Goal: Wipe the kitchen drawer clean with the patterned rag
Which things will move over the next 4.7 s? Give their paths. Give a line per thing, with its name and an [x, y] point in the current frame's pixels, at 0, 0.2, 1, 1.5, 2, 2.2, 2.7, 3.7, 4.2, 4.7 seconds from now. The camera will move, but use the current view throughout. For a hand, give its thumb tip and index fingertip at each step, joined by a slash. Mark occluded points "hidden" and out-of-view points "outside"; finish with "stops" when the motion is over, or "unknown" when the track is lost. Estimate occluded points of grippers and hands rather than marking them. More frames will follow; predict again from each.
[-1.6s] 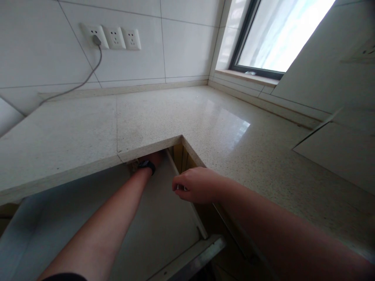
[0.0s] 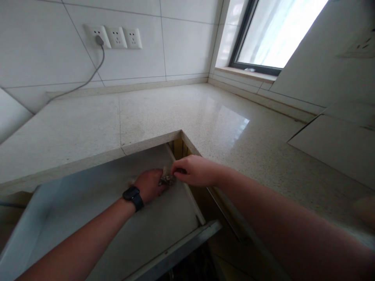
patterned rag: [164, 179] [165, 185] [184, 210] [186, 216] [188, 222] [190, 222] [186, 219] [164, 238] hidden hidden
left hand: [167, 185]/[165, 181] [168, 190]/[167, 186] [187, 223]/[180, 215] [194, 226]/[188, 222] [193, 217]/[197, 209] [195, 218]/[200, 209] [187, 223]/[182, 221] [168, 240]/[161, 241] unknown
right hand: [177, 176]/[174, 177] [177, 177]/[174, 178] [177, 178]/[174, 180] [177, 177]/[174, 178] [177, 178]/[174, 179] [177, 178]/[174, 179] [179, 181]/[175, 181] stops

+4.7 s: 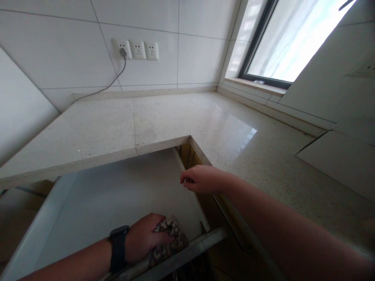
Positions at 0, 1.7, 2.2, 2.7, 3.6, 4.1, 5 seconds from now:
patterned rag: hidden [145, 162] [144, 161] [143, 162] [146, 167] [160, 189] [164, 189]

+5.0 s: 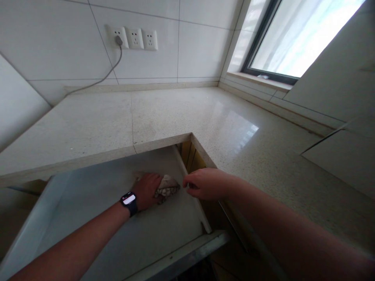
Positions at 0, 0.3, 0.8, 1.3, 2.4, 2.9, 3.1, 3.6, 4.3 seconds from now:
patterned rag: [164, 188] [135, 170] [166, 200] [183, 225] [142, 185] [147, 187] [168, 214] [180, 232] [163, 195]
left hand: [161, 195]/[163, 183] [136, 175]/[134, 167] [164, 209]/[164, 195] [180, 239]/[184, 216] [140, 192]/[141, 180] [147, 194]/[145, 183] [165, 226]/[168, 206] [178, 248]/[183, 224] [160, 205]/[161, 188]

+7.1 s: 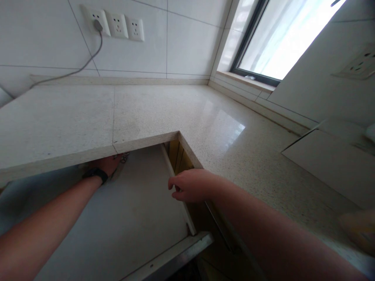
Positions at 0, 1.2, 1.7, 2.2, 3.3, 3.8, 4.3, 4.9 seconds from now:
patterned rag: [121, 159] [155, 152] [160, 192] [172, 222] [128, 159] [155, 151] [159, 171] [173, 223]
left hand: [123, 152]/[119, 150] [158, 154]/[153, 149] [162, 202]/[159, 192] [169, 234]/[172, 212] [157, 144]/[153, 140] [159, 153]/[154, 145] [162, 180]/[158, 174] [171, 246]/[170, 224]

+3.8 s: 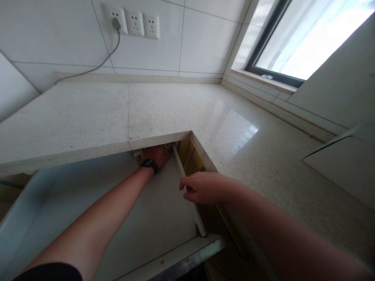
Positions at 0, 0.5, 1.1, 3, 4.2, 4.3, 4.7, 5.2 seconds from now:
patterned rag: [165, 149] [169, 170] [183, 223] [187, 222] [185, 225] [185, 224] [180, 209] [174, 186]
left hand: [170, 151]/[165, 144] [172, 179]/[168, 173] [180, 245]/[180, 224] [182, 244]/[184, 226] [186, 232]/[192, 218] [187, 233]/[193, 216] [178, 217]/[187, 200] [173, 193]/[177, 181]

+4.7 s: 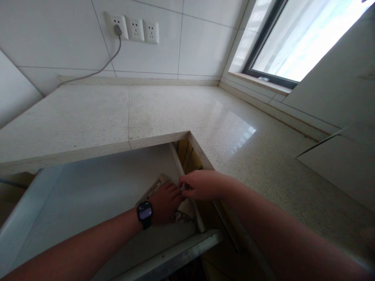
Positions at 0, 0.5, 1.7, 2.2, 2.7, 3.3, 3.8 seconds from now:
patterned rag: [179, 207] [173, 185] [166, 150] hidden hidden [162, 212] [84, 218]
left hand: [177, 215]/[186, 198] [172, 191]/[176, 180] [167, 151]/[166, 142] unknown

